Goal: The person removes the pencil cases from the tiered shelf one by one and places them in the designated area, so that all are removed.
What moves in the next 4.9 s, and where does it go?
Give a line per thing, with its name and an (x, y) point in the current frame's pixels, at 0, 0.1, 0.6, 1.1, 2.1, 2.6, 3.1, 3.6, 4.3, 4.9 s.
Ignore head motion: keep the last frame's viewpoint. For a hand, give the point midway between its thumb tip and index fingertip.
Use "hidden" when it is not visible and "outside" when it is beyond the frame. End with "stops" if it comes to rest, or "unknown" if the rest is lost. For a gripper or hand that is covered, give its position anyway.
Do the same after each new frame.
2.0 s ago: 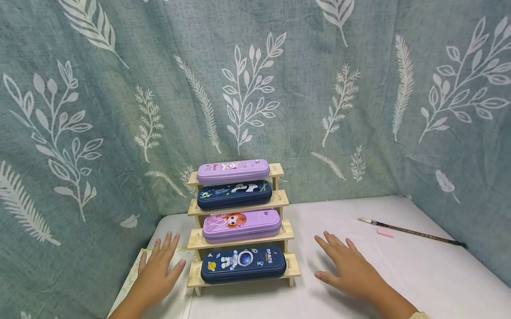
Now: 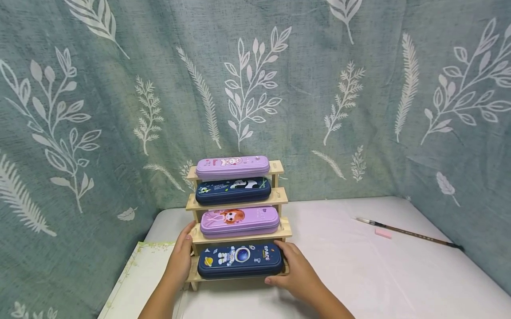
navy astronaut pencil case: (240, 259) (240, 259) (244, 259) (255, 263) (296, 262) (318, 260) (333, 256) (340, 248) (335, 240) (332, 232)
right hand: (275, 254) (275, 254) (277, 252) (289, 255) (329, 257) (350, 257) (364, 254) (370, 247) (361, 237) (359, 229)

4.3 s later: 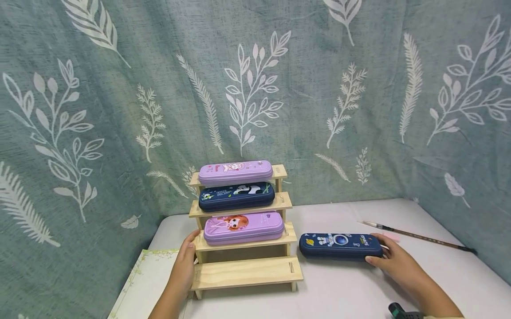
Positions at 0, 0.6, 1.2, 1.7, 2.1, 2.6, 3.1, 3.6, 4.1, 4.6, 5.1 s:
navy astronaut pencil case: (341, 245) (338, 236) (337, 233) stops
right hand: (368, 241) (365, 232) (365, 227) (364, 229) (367, 219) (319, 221) (287, 225) (276, 222) (277, 221) (277, 223) (282, 225)

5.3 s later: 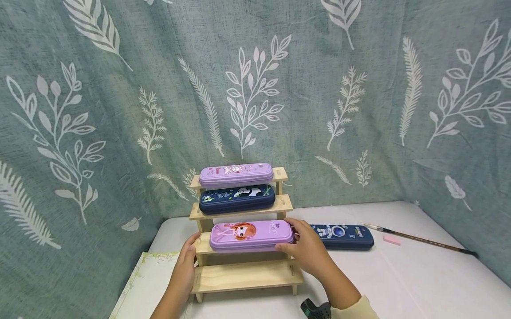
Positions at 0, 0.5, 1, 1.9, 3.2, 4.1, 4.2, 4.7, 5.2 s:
purple cartoon girl pencil case: (252, 235) (262, 238) (277, 242) (314, 244) (348, 254) (346, 256) (346, 256) (343, 252) (343, 252)
right hand: (285, 228) (294, 230) (309, 233) (346, 238) (376, 249) (373, 249) (373, 249) (366, 239) (311, 216)

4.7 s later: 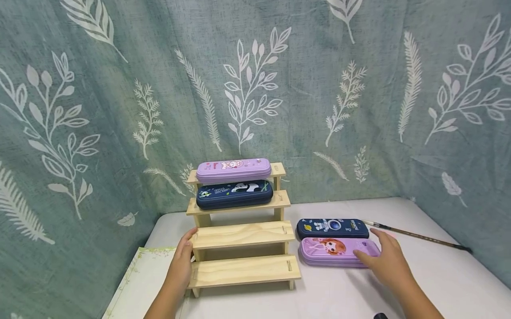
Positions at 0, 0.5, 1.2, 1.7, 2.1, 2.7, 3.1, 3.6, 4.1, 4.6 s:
navy panda pencil case: (235, 193) (235, 193) (235, 193) (236, 193) (235, 194) (236, 196) (242, 200) (248, 202) (261, 208) (278, 219)
right hand: (363, 235) (308, 212) (272, 190) (265, 186) (265, 188) (268, 190) (272, 195) (280, 198) (293, 203) (310, 213)

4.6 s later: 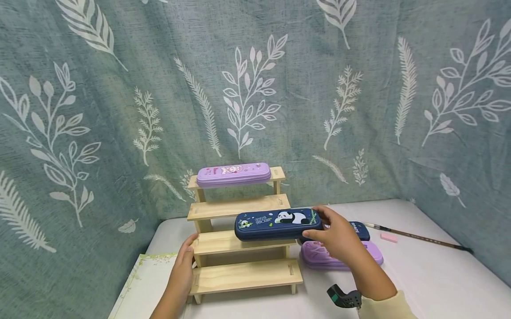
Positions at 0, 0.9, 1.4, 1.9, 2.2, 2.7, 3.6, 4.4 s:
navy panda pencil case: (279, 222) (311, 240) (328, 250) (344, 261) (352, 272) (356, 281) (353, 273) (339, 267)
right hand: (310, 216) (340, 234) (358, 243) (374, 254) (383, 262) (385, 274) (379, 267) (379, 267)

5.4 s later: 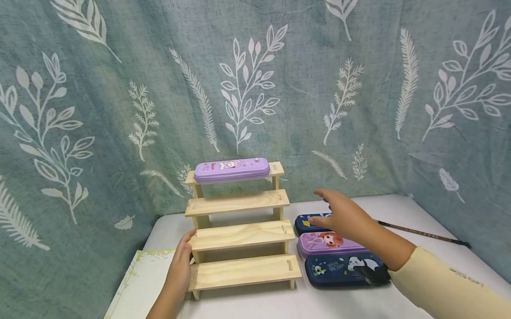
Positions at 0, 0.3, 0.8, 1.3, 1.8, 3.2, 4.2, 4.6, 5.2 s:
lilac bunny pencil case: (232, 168) (232, 168) (232, 168) (232, 169) (232, 169) (241, 174) (266, 199) (280, 212) (304, 231)
right hand: (314, 204) (298, 186) (272, 174) (261, 165) (258, 168) (268, 173) (294, 198) (308, 210) (333, 227)

